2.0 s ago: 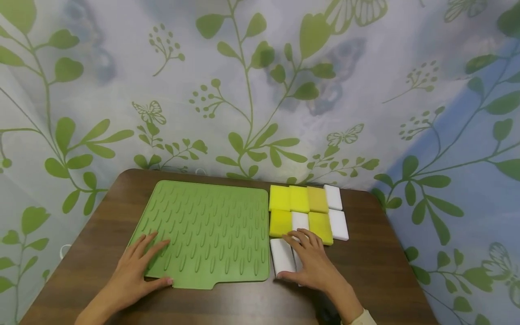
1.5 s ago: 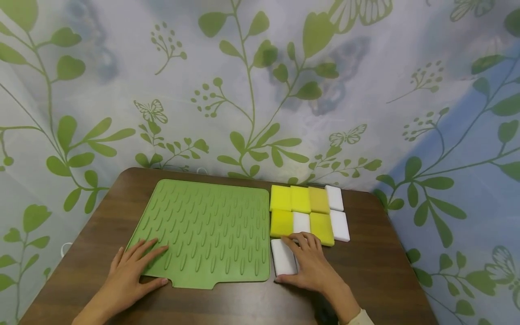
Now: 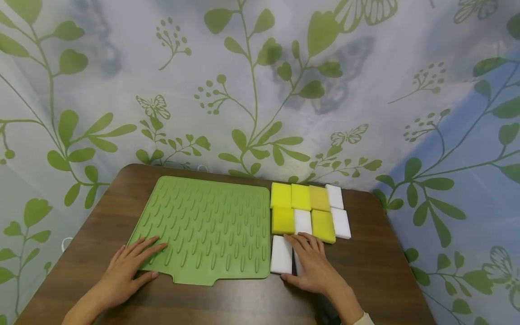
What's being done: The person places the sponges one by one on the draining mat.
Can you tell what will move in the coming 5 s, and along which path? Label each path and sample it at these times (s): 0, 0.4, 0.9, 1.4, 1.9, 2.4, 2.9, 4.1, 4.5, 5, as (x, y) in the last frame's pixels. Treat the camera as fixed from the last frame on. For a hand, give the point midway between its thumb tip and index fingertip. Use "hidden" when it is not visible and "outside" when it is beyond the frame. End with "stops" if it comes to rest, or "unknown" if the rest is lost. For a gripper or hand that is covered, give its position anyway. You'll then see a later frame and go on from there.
white sponge: (282, 255) (283, 253) (272, 248) (261, 242) (249, 234) (236, 228) (223, 222) (200, 215) (193, 213) (187, 209)
right hand: (287, 256) (287, 254) (277, 250) (266, 244) (253, 237) (241, 229) (228, 224) (204, 216) (198, 214) (192, 209)

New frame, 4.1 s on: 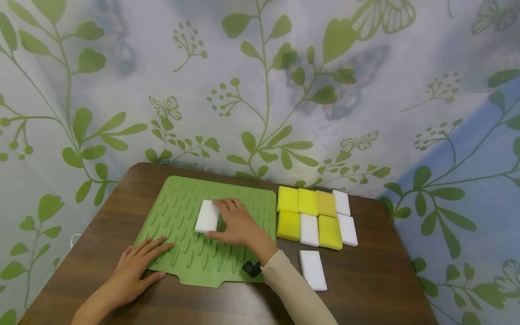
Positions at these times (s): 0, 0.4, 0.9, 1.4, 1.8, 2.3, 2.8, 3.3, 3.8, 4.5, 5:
white sponge: (208, 217) (201, 214) (195, 209) (191, 204) (184, 199) (179, 193) (174, 188) stops
right hand: (212, 217) (206, 215) (200, 210) (195, 204) (189, 199) (183, 193) (178, 188) (178, 188) (176, 190) (177, 191) (183, 193)

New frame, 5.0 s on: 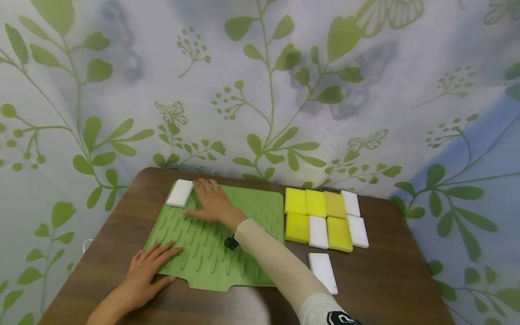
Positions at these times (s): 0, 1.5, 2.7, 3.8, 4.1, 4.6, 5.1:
right hand: (191, 197) (234, 221) (311, 255) (325, 275) stops

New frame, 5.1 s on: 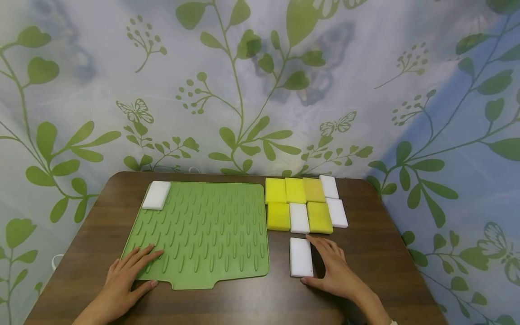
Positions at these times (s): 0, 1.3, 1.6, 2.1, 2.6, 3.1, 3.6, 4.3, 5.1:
white sponge: (301, 257) (289, 246) (282, 242) (270, 236) (258, 233) (246, 230) (237, 224) (220, 217) (205, 209)
right hand: (306, 258) (295, 248) (289, 244) (276, 239) (264, 236) (253, 231) (244, 226) (227, 219) (212, 210)

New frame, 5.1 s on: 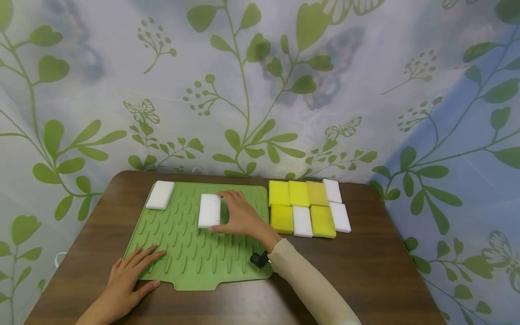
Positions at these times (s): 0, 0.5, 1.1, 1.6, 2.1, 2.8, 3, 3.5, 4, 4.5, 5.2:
white sponge: (210, 210) (200, 208) (192, 205) (188, 201) (188, 196) stops
right hand: (216, 211) (206, 209) (198, 205) (195, 201) (194, 196) (194, 196) (193, 196) (195, 195) (198, 196) (210, 197) (237, 192)

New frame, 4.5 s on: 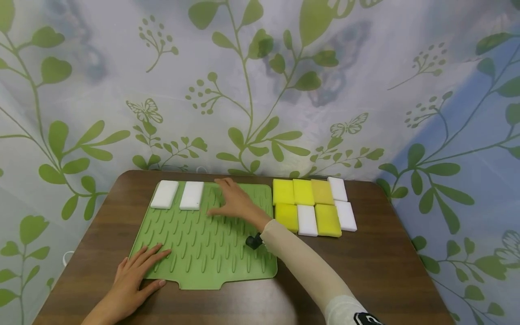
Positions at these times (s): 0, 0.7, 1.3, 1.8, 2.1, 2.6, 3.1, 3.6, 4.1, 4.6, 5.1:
right hand: (214, 196) (241, 192) (273, 189) (288, 188) (293, 188) (292, 192) (292, 190) (291, 192) (291, 192) (291, 190) (286, 191)

